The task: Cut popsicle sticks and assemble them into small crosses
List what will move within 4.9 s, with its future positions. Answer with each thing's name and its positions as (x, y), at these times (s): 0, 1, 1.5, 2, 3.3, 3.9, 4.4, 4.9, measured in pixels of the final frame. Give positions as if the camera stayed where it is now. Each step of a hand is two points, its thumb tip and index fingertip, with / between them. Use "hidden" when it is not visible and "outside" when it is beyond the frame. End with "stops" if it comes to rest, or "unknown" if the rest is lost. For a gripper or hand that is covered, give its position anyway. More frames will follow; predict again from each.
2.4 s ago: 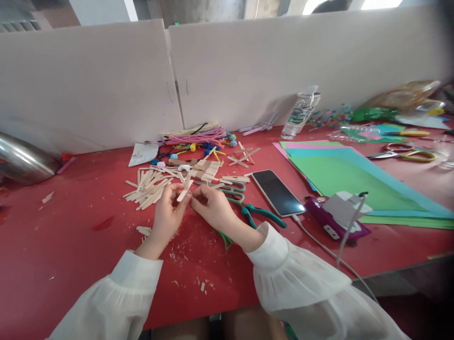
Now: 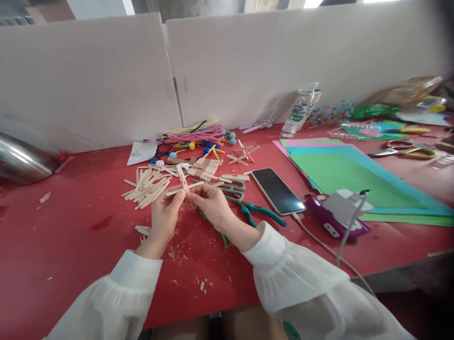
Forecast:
popsicle stick cross: (185, 188) (187, 196) (188, 203) (193, 200) (192, 200) (188, 200) (187, 191) (187, 189)
left hand: (183, 191)/(185, 189) (184, 198)/(184, 199) (187, 205)/(187, 206) (192, 201)/(191, 200) (192, 197)/(194, 201) (185, 193)/(184, 201) (186, 192)/(186, 189) (189, 196)/(170, 177)
right hand: (185, 194)/(191, 196) (201, 180)/(195, 169) (212, 172)/(209, 168) (209, 172)/(211, 174) (200, 187)/(198, 188) (196, 198)/(199, 198) (199, 191)/(200, 192) (199, 191)/(199, 191)

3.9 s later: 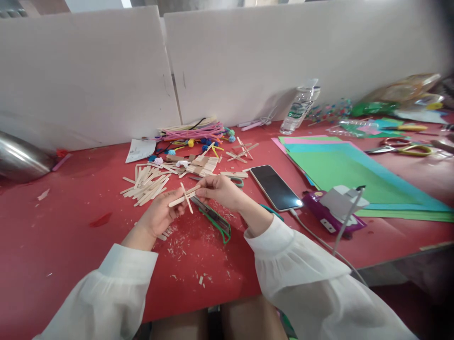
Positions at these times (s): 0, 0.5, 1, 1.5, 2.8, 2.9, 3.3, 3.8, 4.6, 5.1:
popsicle stick cross: (187, 196) (186, 188) (186, 185) (184, 186) (185, 193) (185, 193) (180, 190) (182, 192) stops
left hand: (184, 189)/(183, 197) (185, 188)/(185, 186) (187, 193)/(169, 174) (183, 188)/(182, 184) (181, 186)/(178, 191) (180, 185)/(177, 191) (174, 182)/(171, 188) (179, 185)/(175, 190) (187, 193)/(186, 187) (186, 191)/(184, 187)
right hand: (194, 194)/(198, 194) (197, 187)/(199, 189) (197, 187)/(198, 188) (191, 191)/(197, 191) (195, 187)/(192, 184) (196, 187)/(194, 185) (195, 185)/(199, 187) (193, 191)/(196, 191) (200, 185)/(202, 186) (196, 189)/(197, 191)

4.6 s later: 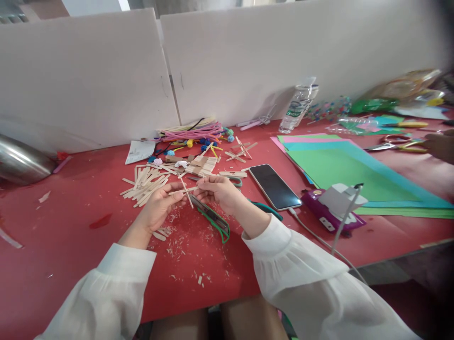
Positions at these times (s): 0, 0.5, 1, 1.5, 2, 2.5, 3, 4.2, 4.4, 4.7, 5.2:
popsicle stick cross: (187, 191) (184, 191) (183, 188) (184, 187) (183, 189) (181, 188) (180, 187) (173, 182) (177, 182) (177, 183) (177, 189)
left hand: (185, 193)/(184, 187) (184, 191)/(182, 188) (180, 185)/(177, 184) (183, 189)/(180, 190) (183, 187)/(176, 185) (181, 187)/(173, 182) (182, 186)/(173, 186) (179, 185)/(170, 177) (180, 186)/(177, 182) (180, 187)/(180, 188) (181, 191)/(181, 195)
right hand: (198, 185)/(200, 186) (194, 189)/(196, 191) (194, 191)/(193, 192) (193, 188)/(192, 191) (195, 184)/(196, 193) (194, 190)/(191, 195) (193, 190)/(191, 193) (188, 186)/(184, 186) (190, 183)/(188, 183) (189, 184)/(188, 184) (188, 191)/(185, 192)

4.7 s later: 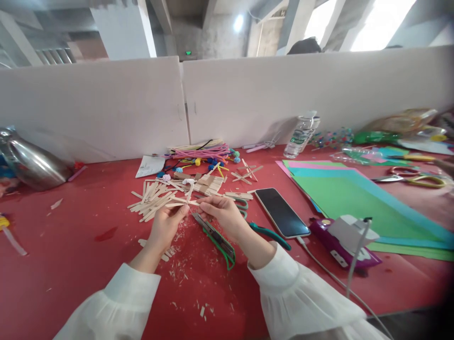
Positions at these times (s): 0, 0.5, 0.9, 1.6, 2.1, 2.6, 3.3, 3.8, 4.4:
popsicle stick cross: (187, 201) (187, 207) (187, 209) (188, 211) (186, 204) (188, 200) (188, 199) (194, 205) (192, 204)
left hand: (190, 206)/(189, 206) (191, 210)/(189, 213) (192, 214)/(191, 214) (195, 215)/(192, 216) (189, 207)/(187, 208) (191, 207)/(184, 201) (186, 205)/(186, 202) (190, 207)/(189, 201) (194, 209)/(195, 209)
right hand: (200, 204)/(198, 204) (197, 211)/(194, 211) (197, 213)/(195, 211) (197, 212)/(196, 211) (194, 210)/(191, 212) (197, 208)/(194, 207) (197, 205)/(199, 206) (200, 202)/(197, 204) (200, 205)/(194, 204)

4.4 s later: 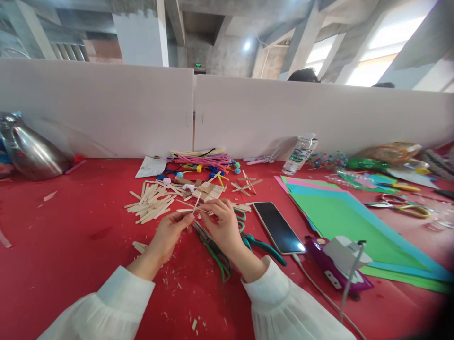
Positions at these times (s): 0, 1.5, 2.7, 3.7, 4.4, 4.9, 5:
popsicle stick cross: (194, 210) (192, 211) (195, 214) (192, 212) (188, 213) (183, 208) (183, 209)
left hand: (195, 215)/(196, 215) (193, 215)/(185, 207) (193, 215)/(193, 217) (195, 215)/(193, 218) (189, 213)/(185, 213) (182, 210)/(179, 209) (181, 209)/(178, 209)
right hand: (202, 211)/(196, 210) (199, 216)/(197, 221) (200, 217)/(200, 218) (199, 216)/(203, 224) (238, 178)/(236, 180) (258, 164)/(257, 164) (257, 164)/(256, 165)

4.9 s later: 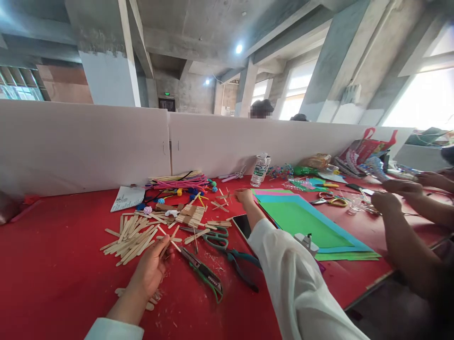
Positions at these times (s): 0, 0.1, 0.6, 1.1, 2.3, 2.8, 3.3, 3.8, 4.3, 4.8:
thin popsicle stick cross: (195, 236) (195, 236) (191, 223) (186, 228) (187, 222) (191, 221) (190, 223) stops
left hand: (169, 240)/(167, 240) (168, 240)/(166, 240) (164, 238)/(168, 234) (171, 242)/(178, 237) (171, 243)/(179, 233) (170, 239)/(171, 234) (172, 243)/(171, 236) (172, 245)/(170, 239) (170, 236)/(164, 243) (169, 240)/(164, 239)
right hand: (231, 185)/(231, 184) (231, 185)/(230, 186) (202, 223)/(203, 220) (201, 229)/(200, 226) (201, 227)/(202, 223) (204, 224)/(204, 221) (201, 226)/(203, 222) (201, 227)/(202, 223) stops

